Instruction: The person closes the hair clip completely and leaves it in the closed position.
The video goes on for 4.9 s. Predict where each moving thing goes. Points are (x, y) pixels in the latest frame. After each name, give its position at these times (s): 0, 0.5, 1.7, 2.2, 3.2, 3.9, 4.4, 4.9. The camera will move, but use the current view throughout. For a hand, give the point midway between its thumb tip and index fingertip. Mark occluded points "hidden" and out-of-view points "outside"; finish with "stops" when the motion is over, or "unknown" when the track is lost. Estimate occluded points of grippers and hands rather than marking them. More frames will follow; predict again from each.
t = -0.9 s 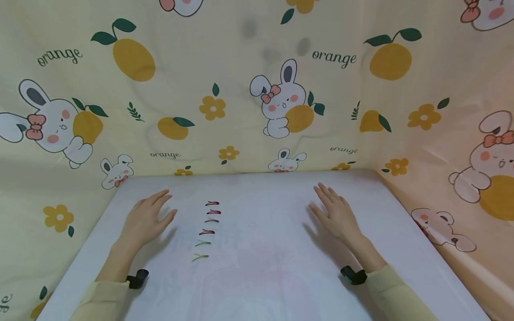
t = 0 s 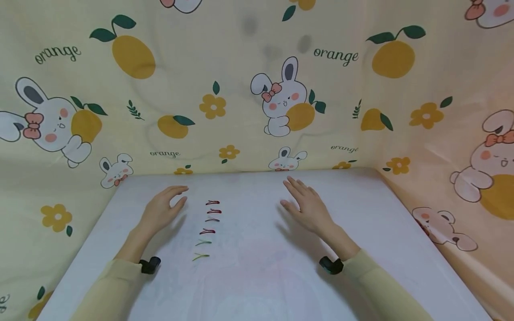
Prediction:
red snap hair clip: (213, 202) (213, 202) (213, 202) (214, 202) (219, 196) (226, 192) (234, 188) (244, 183)
left hand: (192, 194) (202, 194) (214, 201) (215, 203) (218, 197) (226, 194) (235, 188) (244, 183)
right hand: (288, 191) (272, 190) unknown

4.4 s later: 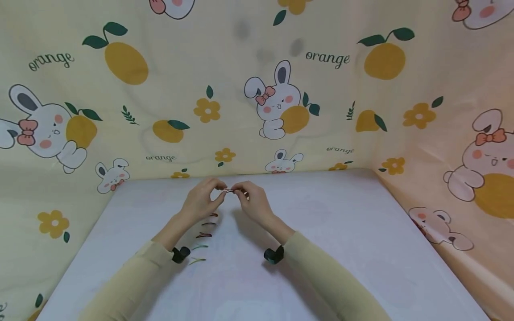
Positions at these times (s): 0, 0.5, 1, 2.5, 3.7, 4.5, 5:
red snap hair clip: (229, 191) (238, 186) (249, 184) (252, 191) (254, 189) stops
left hand: (230, 191) (239, 186) (250, 184) (254, 190) (256, 190) stops
right hand: (238, 190) (248, 186) (257, 184) (263, 191) (264, 187) (264, 189) (265, 191)

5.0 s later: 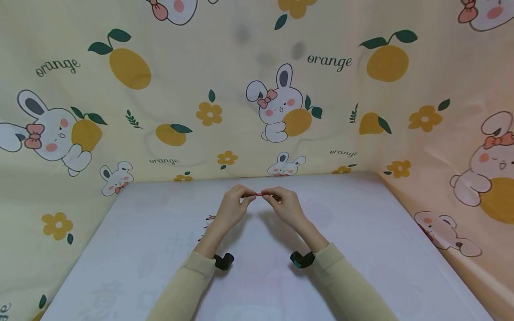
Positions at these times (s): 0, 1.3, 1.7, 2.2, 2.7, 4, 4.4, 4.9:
red snap hair clip: (259, 195) (262, 202) (263, 206) stops
left hand: (260, 196) (264, 202) (264, 207) (264, 208) (263, 208) (243, 193) (224, 197) (210, 215)
right hand: (267, 194) (272, 202) (271, 206) (271, 207) (271, 207) (268, 192) (256, 196) (240, 207)

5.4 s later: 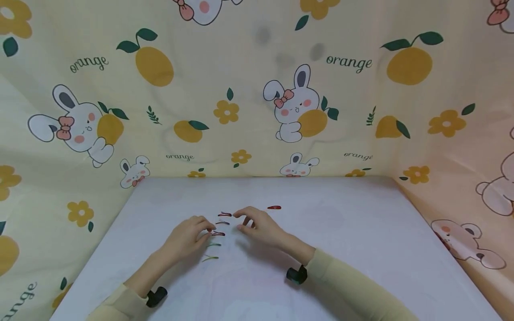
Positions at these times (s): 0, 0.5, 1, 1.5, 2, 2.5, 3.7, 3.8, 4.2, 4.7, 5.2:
yellow snap hair clip: (210, 258) (210, 258) (210, 258) (214, 255) (214, 252) (219, 244) (250, 208) (254, 206) (265, 199) (275, 195) (276, 195)
left hand: (217, 232) (216, 247) (215, 255) (214, 255) (215, 252) (220, 246) (249, 208) (252, 205) (263, 200) (272, 193) (275, 195)
right hand: (241, 222) (232, 237) (227, 245) (223, 252) (222, 252) (227, 246) (261, 211) (265, 209) (276, 201) (286, 196) (287, 196)

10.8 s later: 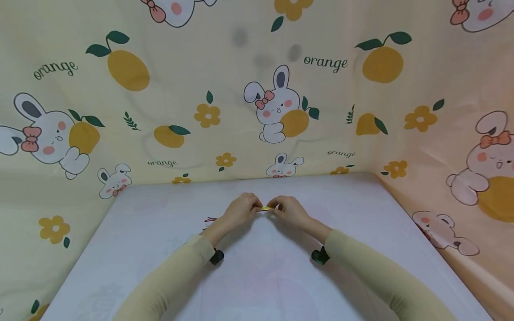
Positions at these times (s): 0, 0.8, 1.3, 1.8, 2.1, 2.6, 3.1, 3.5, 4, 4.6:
left hand: (265, 209) (264, 213) (264, 213) (264, 214) (263, 213) (261, 208) (251, 200) (236, 197) (219, 209) (203, 231)
right hand: (273, 209) (271, 213) (271, 213) (271, 214) (272, 214) (273, 205) (273, 192) (264, 194) (251, 202) (233, 223)

